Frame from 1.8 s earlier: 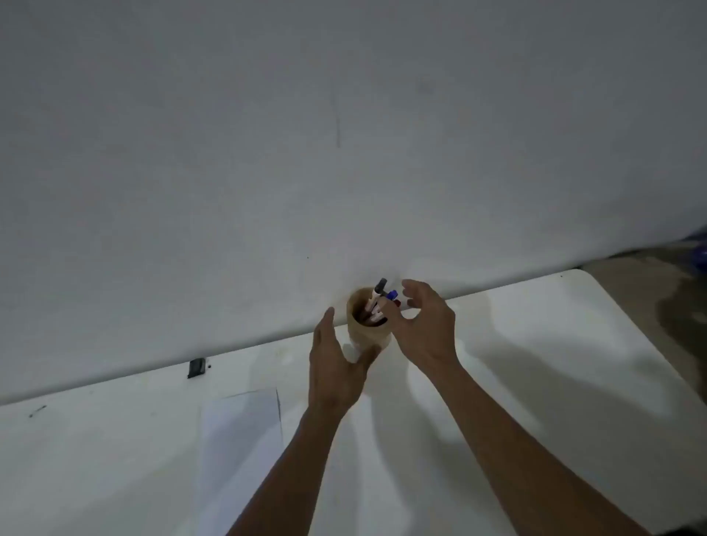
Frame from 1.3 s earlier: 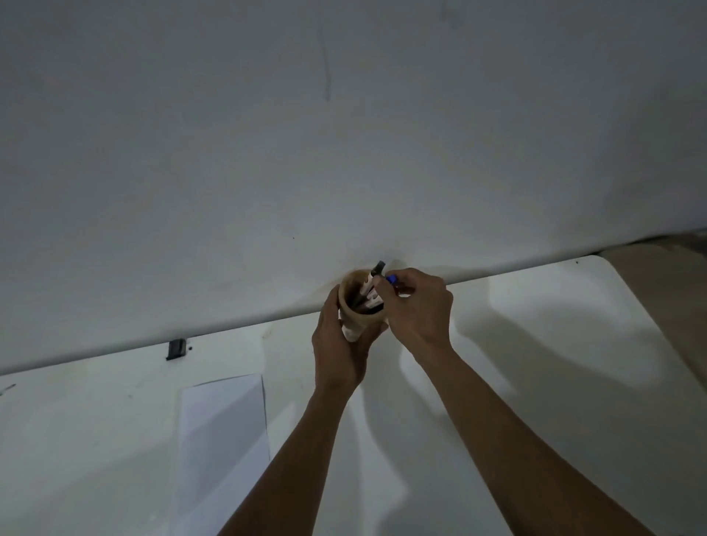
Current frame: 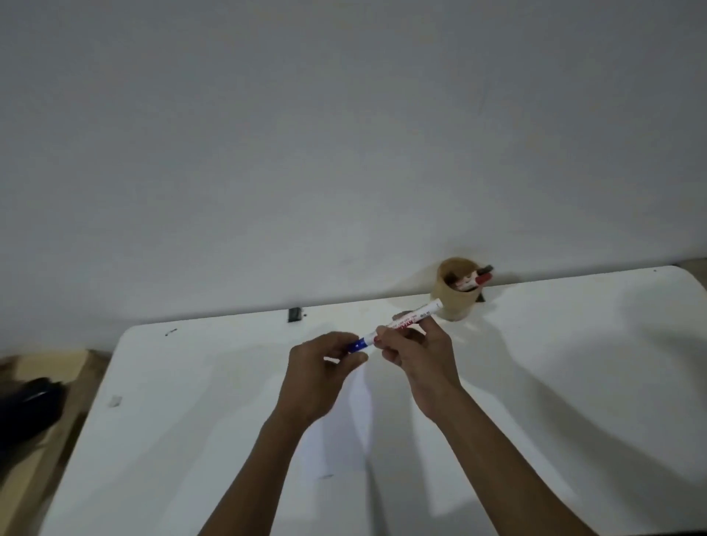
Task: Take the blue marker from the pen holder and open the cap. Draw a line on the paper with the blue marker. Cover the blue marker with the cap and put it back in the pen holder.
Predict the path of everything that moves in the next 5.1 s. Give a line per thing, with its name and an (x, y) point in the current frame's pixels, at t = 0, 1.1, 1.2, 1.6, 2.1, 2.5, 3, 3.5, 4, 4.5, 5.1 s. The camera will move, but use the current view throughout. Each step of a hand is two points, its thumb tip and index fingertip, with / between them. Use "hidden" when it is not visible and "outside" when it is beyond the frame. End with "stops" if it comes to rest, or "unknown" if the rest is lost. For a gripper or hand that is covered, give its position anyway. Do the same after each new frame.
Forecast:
blue marker: (398, 325) (349, 354) (349, 355) (353, 351) (336, 344) (339, 345) (338, 344) (340, 344) (341, 338) (317, 349) (297, 364)
blue marker cap: (357, 346) (270, 347) (268, 347) (267, 348) (267, 348) (267, 348) (267, 348) (267, 348) (267, 348) (266, 343) (255, 358)
left hand: (362, 357)/(359, 342) (267, 352)/(270, 351) (267, 355)/(269, 354) (283, 377)/(279, 355) (308, 395)/(304, 370) (309, 394)/(302, 370) (310, 393)/(302, 370) (308, 393)/(302, 370) (270, 361)/(256, 347) (262, 338)/(269, 342) (250, 351)/(264, 351)
right hand: (379, 329)/(390, 323) (337, 353)/(341, 354) (337, 354)/(341, 355) (334, 348)/(346, 346) (314, 350)/(320, 349) (318, 345)/(326, 348) (315, 345)/(325, 347) (316, 349)/(326, 350) (318, 342)/(324, 337) (292, 340)/(299, 344) (265, 353)/(275, 356)

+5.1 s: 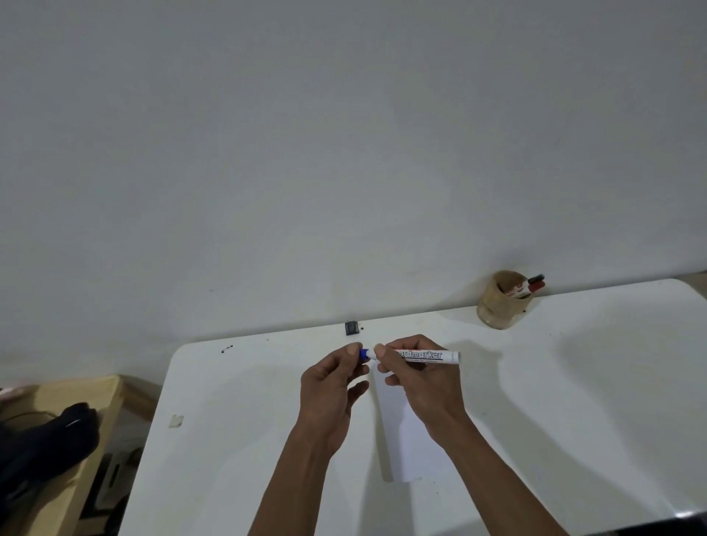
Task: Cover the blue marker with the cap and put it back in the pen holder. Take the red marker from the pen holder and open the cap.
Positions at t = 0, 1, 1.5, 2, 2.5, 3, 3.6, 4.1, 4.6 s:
blue marker: (414, 356) (475, 315) (565, 253) (518, 282) (519, 285) stops
blue marker cap: (363, 356) (472, 288) (602, 228) (542, 268) (539, 273) (535, 278) stops
red marker: (524, 293) (524, 293) (524, 293) (524, 293) (524, 293) (528, 291) (568, 296) (445, 353) (414, 366)
red marker cap: (537, 286) (537, 286) (537, 286) (537, 286) (537, 286) hidden hidden (439, 344) (376, 378)
left hand: (356, 349)/(368, 350) (477, 291)/(482, 283) (528, 306)/(489, 274) (532, 306)/(507, 279) (529, 305)/(501, 280) (526, 308)/(506, 282) (492, 314)/(473, 295) (431, 330)/(437, 332) (370, 374)/(379, 374)
right hand: (380, 348)/(386, 352) (479, 331)/(478, 310) (585, 236)/(608, 217) (539, 267)/(539, 261) (538, 267)/(544, 261) (542, 283)/(552, 275) (592, 249)/(594, 248) (440, 358)/(446, 346) (423, 361)/(430, 353)

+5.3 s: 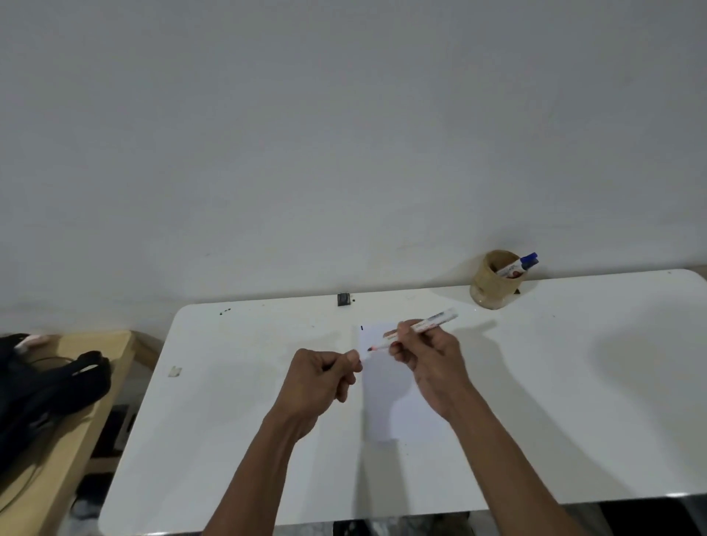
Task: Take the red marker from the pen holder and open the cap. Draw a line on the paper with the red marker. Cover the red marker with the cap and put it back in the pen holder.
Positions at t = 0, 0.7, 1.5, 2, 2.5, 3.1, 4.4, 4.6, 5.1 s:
red marker: (414, 330) (432, 334) (405, 320) (398, 323) (399, 326) (398, 327) (414, 311) (406, 314) (406, 334)
red marker cap: hidden hidden (333, 318) (333, 318) (333, 318) (333, 318) (348, 314) (345, 316) (355, 335)
left hand: (356, 353)/(358, 377) (335, 324)/(334, 323) (367, 365)/(361, 349) (367, 364)/(360, 349) (368, 364)/(361, 349) (369, 364)/(361, 348) (341, 310)/(349, 312) (335, 315)/(348, 315) (347, 334)/(355, 330)
right hand: (398, 329)/(396, 332) (404, 333)/(414, 333) (377, 326)/(383, 319) (373, 322)/(383, 324) (373, 327)/(382, 328) (373, 332)/(385, 334) (382, 302)/(390, 307) (371, 307)/(379, 311) (367, 326)/(372, 332)

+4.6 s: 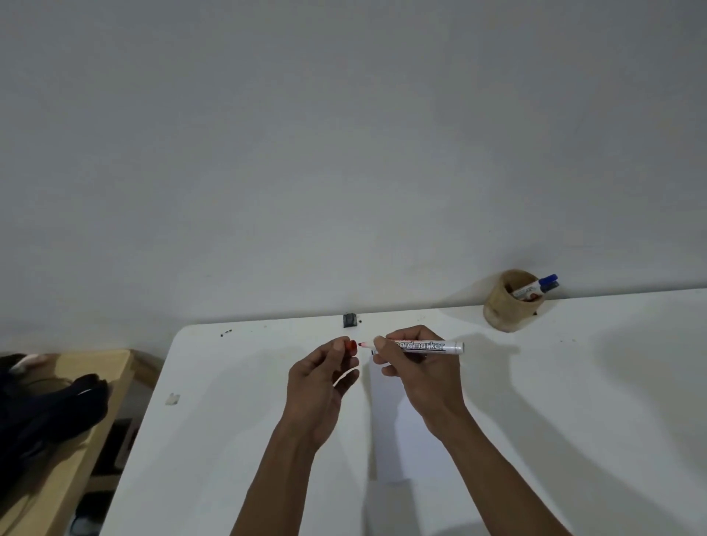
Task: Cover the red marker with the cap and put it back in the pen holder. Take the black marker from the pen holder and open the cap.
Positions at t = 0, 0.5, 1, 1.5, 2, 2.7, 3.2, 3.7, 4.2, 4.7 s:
red marker: (418, 346) (418, 368) (413, 366) (524, 333) (550, 266) (530, 288) stops
red marker cap: (351, 347) (363, 370) (388, 356) (548, 294) (580, 245) (547, 280) stops
black marker: hidden hidden hidden hidden hidden (559, 293) (547, 290) (574, 325) (415, 359) (407, 373)
black marker cap: (550, 286) (550, 286) (550, 286) (550, 286) hidden hidden (574, 282) (502, 315) (413, 355) (394, 368)
left hand: (342, 345)/(355, 345) (354, 369)/(362, 364) (384, 354)/(382, 346) (512, 298)/(510, 290) (544, 312)/(502, 277) (537, 308)/(516, 281) (534, 313)/(514, 281) (491, 301)/(478, 292) (406, 347)/(411, 350) (368, 398)/(371, 400)
right hand: (380, 340)/(388, 344) (376, 363)/(381, 368) (435, 378)/(445, 379) (533, 322)/(552, 276) (568, 250)/(582, 235) (543, 282)/(565, 289) (565, 282)/(573, 288) (573, 260)/(567, 262) (412, 366)/(423, 349) (406, 370)/(412, 362)

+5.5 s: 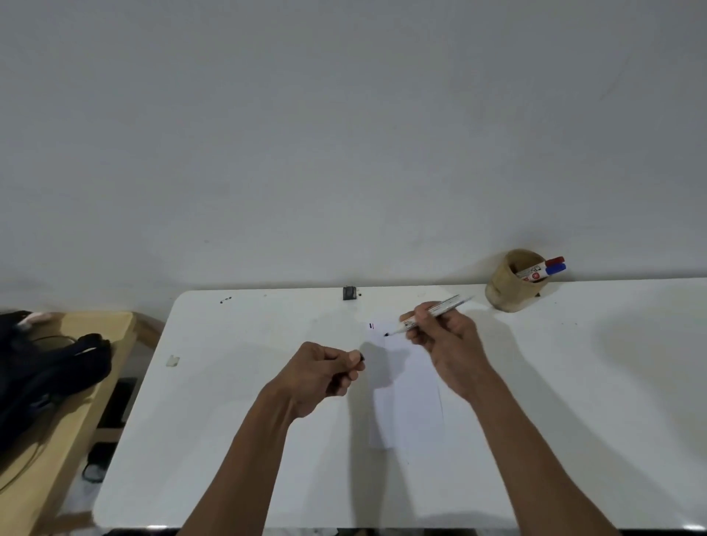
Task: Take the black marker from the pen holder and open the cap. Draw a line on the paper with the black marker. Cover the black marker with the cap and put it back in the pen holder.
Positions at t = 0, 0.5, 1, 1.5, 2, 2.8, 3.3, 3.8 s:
black marker: (425, 316) (442, 332) (437, 325) (412, 325) (411, 325) (409, 324) (428, 320) (423, 333)
black marker cap: (361, 358) (336, 321) (340, 323) stops
left hand: (360, 355)/(362, 371) (340, 325)/(339, 326) (358, 342)/(352, 326) (374, 366)/(368, 349) (375, 367)/(368, 349) (375, 366)/(368, 348) (376, 362)/(367, 343) (342, 327)/(342, 318)
right hand: (416, 311)/(412, 315) (412, 330)/(420, 330) (409, 327)/(413, 322) (386, 327)/(396, 331) (385, 325)/(395, 330) (383, 327)/(393, 333) (397, 320)/(405, 318) (393, 332)/(400, 331)

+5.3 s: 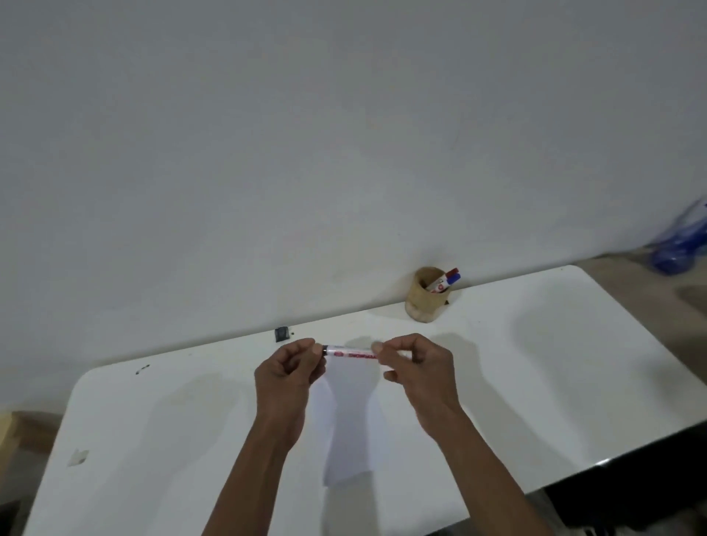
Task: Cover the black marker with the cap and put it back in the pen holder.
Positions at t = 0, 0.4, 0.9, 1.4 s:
black marker: (359, 354) (422, 331) (463, 248) (443, 275)
black marker cap: (323, 350) (409, 293) (479, 227) (455, 267)
left hand: (317, 351)/(315, 344) (408, 291)/(408, 281) (447, 300)/(411, 275) (447, 296)/(426, 275)
right hand: (374, 346)/(384, 348) (411, 316)/(410, 293) (472, 234)/(482, 220) (449, 267)/(451, 266)

